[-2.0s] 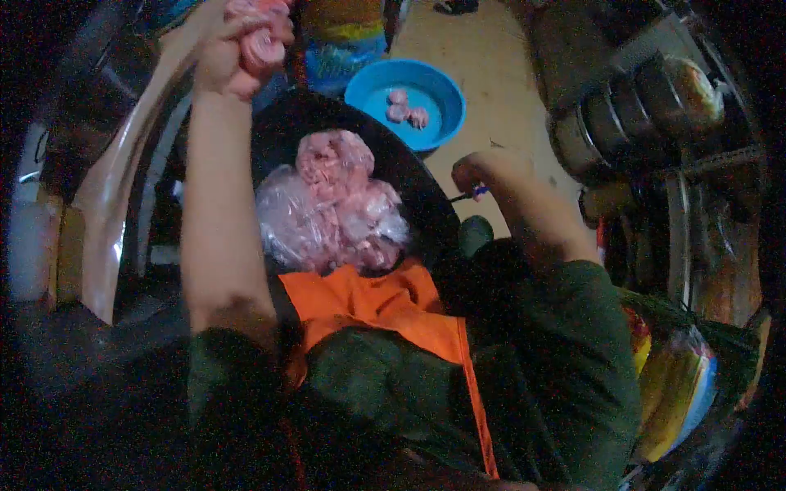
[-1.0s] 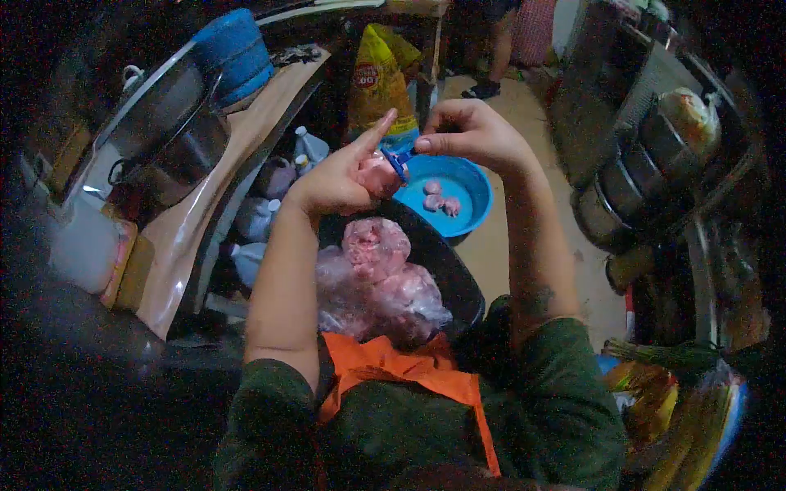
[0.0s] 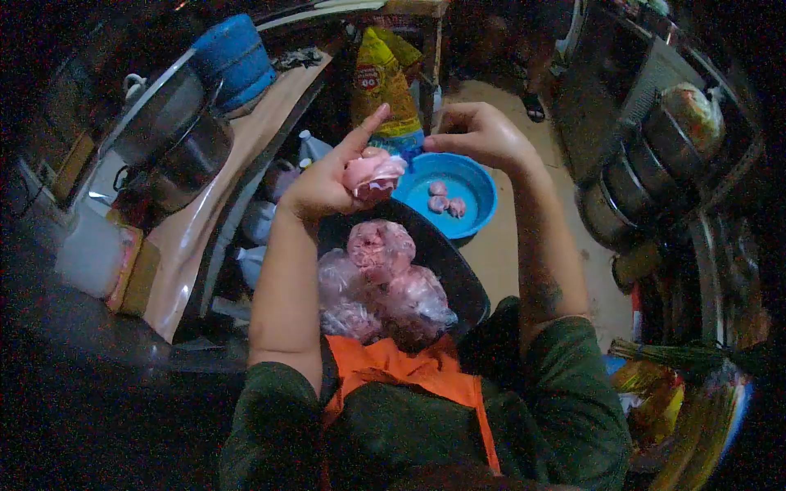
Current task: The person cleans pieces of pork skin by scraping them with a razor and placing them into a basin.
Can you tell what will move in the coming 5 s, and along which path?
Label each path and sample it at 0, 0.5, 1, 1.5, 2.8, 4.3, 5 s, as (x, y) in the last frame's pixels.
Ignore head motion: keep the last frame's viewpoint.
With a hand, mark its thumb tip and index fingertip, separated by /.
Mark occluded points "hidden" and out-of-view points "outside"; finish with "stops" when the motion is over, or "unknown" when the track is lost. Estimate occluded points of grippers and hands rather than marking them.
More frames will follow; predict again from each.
blue disposable razor: (419, 146) (424, 140) (423, 140) (424, 141) (409, 113) (333, 116) (320, 126)
piece of pork skin: (373, 173) (355, 157) (316, 136) (347, 138) (357, 144) (303, 122) (269, 134)
left hand: (378, 208)/(386, 113) (365, 192)/(381, 124) (309, 155)/(335, 111) (350, 136)/(353, 119) (370, 170)/(354, 123) (267, 127)/(290, 108) (236, 127)/(255, 106)
right hand: (427, 148)/(443, 145) (438, 135)/(457, 134) (435, 135)/(450, 131) (438, 134)/(453, 132) (427, 109)/(444, 125) (376, 146)/(359, 123) (362, 151)/(347, 134)

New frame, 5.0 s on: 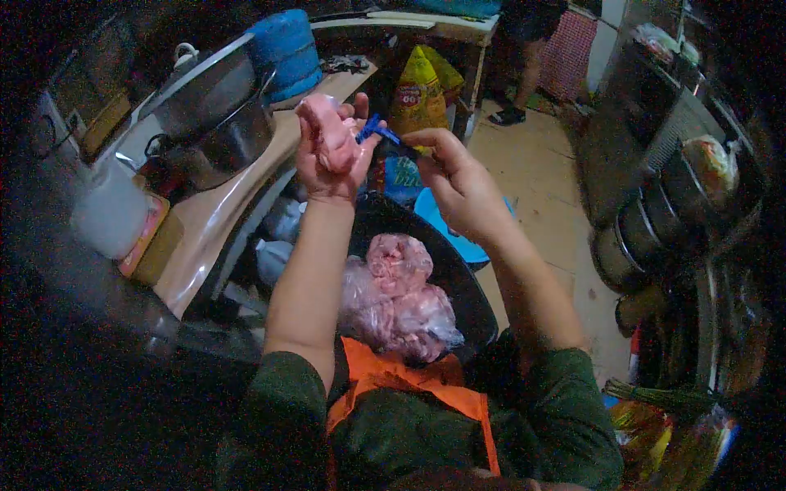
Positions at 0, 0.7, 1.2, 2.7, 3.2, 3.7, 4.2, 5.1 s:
blue disposable razor: (387, 135) (381, 178) (414, 171) (468, 257) (444, 288) (462, 300) (509, 224) (493, 232)
piece of pork skin: (329, 131) (329, 135) (328, 134) (294, 128) (292, 139) (308, 142) (398, 240) (440, 229)
left hand: (297, 118)/(321, 101) (297, 120)/(324, 110) (292, 121)/(317, 109) (272, 124)/(284, 120) (267, 116)/(277, 110) (289, 113)/(301, 111) (401, 215)/(403, 223) (377, 278)/(372, 268)
right hand: (423, 167)/(411, 148) (413, 184)/(404, 171) (429, 172)/(422, 180) (480, 255)/(468, 253) (462, 288)/(461, 285) (484, 303)/(478, 302) (516, 234)/(517, 235) (503, 240)/(504, 239)

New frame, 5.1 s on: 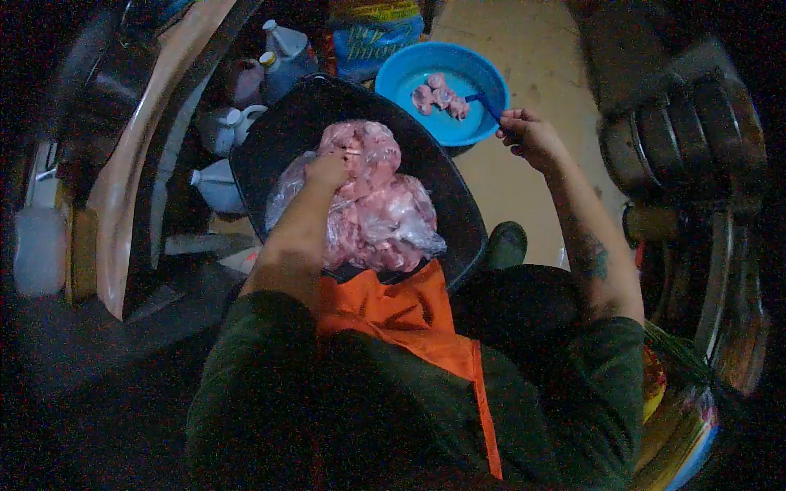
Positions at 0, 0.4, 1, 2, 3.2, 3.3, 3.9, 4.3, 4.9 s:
blue disposable razor: (490, 108) (477, 107) outside (175, 45) (227, 16) (226, 16) (199, 45) (213, 43) outside
piece of pork skin: hidden hidden (192, 40) (158, 68) (189, 46) (201, 45) (226, 42) (237, 47) (249, 39)
left hand: (348, 174)/(340, 163) (344, 166)/(334, 146) (169, 52)/(181, 22) (137, 78)/(146, 49) (152, 43)/(180, 23) (168, 28)/(200, 14) (189, 30)/(202, 35) (194, 38)/(216, 31) (249, 21)/(252, 15)
right hand: (504, 119)/(504, 118) (493, 116)/(493, 114) outside (217, 71)/(198, 44) (281, 26)/(254, 5) (282, 22)/(254, 2) (268, 62)/(233, 35) (278, 56)/(250, 37) outside

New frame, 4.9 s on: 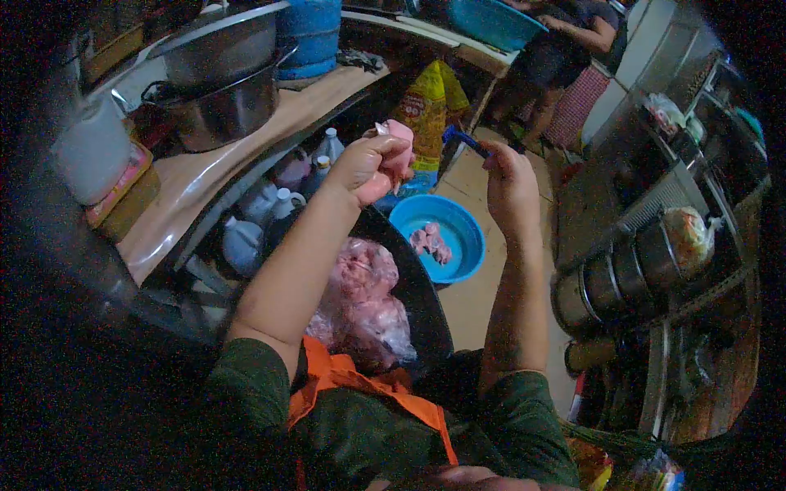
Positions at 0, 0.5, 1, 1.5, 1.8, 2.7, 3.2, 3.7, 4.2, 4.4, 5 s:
blue disposable razor: (469, 142) (446, 159) (460, 151) (452, 150) (471, 154) (437, 310) (457, 158) (413, 150) (402, 163) (438, 147) (451, 139)
piece of pork skin: (392, 152) (401, 156) (397, 153) (404, 167) (403, 154) (362, 131) (386, 150) (387, 148) (378, 144) (373, 140) (398, 159)
left hand: (402, 142)/(399, 136) (415, 158)/(408, 139) (399, 149)/(403, 142) (398, 167)/(423, 156) (387, 153)/(416, 148) (346, 109)/(370, 124) (368, 110)/(386, 130) (382, 121)/(389, 126) (367, 118)/(380, 125) (360, 110)/(379, 119) (404, 145)/(414, 140)
right hand: (494, 164)/(485, 145) (470, 175)/(461, 155) (482, 179)/(469, 158) (483, 172)/(471, 155) (493, 177)/(480, 156) (455, 313)/(447, 311) (469, 186)/(467, 165) (435, 174)/(429, 154) (429, 178)/(426, 158) (451, 170)/(446, 152) (469, 166)/(463, 148)

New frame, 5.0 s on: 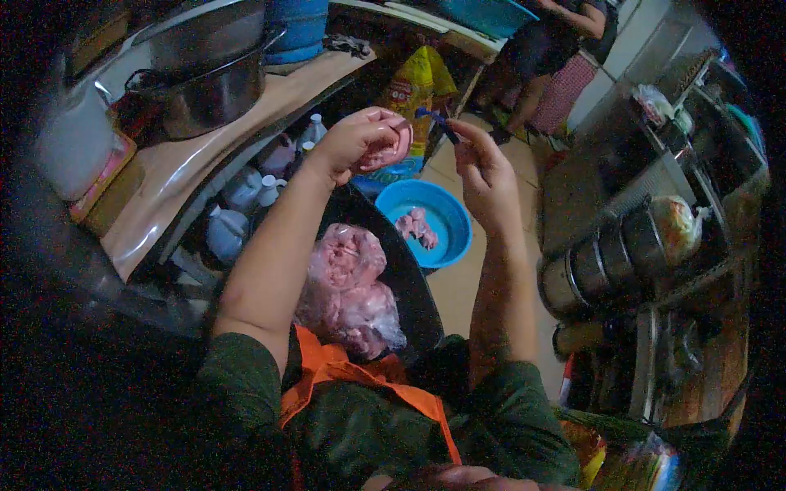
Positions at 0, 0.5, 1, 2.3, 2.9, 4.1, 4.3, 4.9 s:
blue disposable razor: (441, 123) (415, 137) (413, 147) (420, 136) (422, 134) (430, 275) (428, 273) (418, 273)
piece of pork skin: (387, 144) (381, 150) (370, 132) (382, 133) (392, 134) (360, 113) (357, 114) (371, 123)
left hand: (393, 129)/(403, 124) (382, 140)/(396, 129) (373, 128)/(380, 115) (385, 133)/(387, 109) (401, 155)/(402, 124) (373, 130)/(376, 85) (368, 130)/(371, 81) (368, 142)/(376, 99)
right hand: (460, 150)/(453, 132) (438, 159)/(429, 143) (444, 172)/(431, 144) (443, 167)/(434, 145) (452, 165)/(443, 139) (442, 278)/(431, 272) (439, 278)/(429, 272) (423, 281)/(416, 275)

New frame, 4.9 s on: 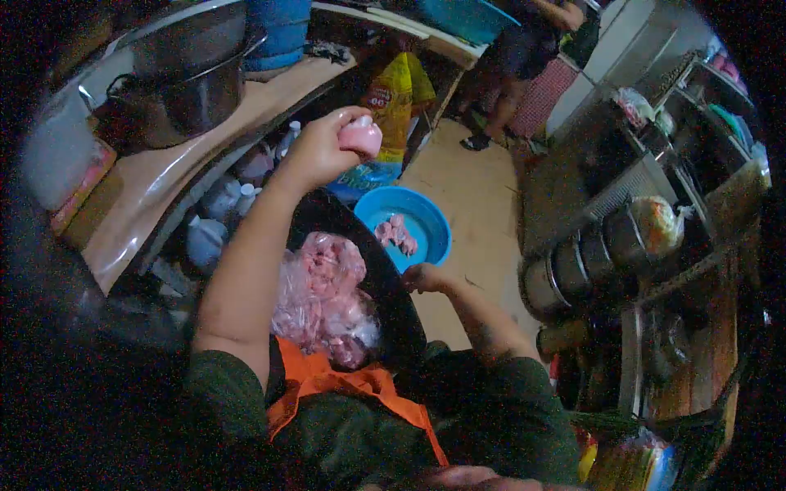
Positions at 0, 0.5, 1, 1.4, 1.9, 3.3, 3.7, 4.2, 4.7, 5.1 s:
blue disposable razor: (405, 280) (413, 280) (441, 167) (380, 121) (360, 132) (347, 113) (362, 151) (335, 167) (403, 184) (400, 267)
piece of pork skin: (360, 136) (358, 138) (347, 142) (357, 145) (341, 124) (321, 129) (307, 125) (305, 127) (296, 119) (280, 109)
left hand: (357, 154)/(364, 113) (360, 160)/(362, 119) (344, 113)/(347, 127) (356, 110)/(356, 120) (342, 106)/(342, 105) (294, 106)/(313, 110) (286, 109)/(299, 110) (284, 108)/(298, 113) (281, 102)/(291, 105) (267, 96)/(267, 105)
right hand: (411, 287)/(404, 282) (408, 279)/(408, 277) (447, 186)/(444, 167) (410, 165)/(404, 127) (383, 169)/(377, 139) (364, 153)/(357, 124) (378, 175)/(372, 151) (366, 185)/(356, 163) (421, 189)/(399, 179) (404, 266)/(396, 258)

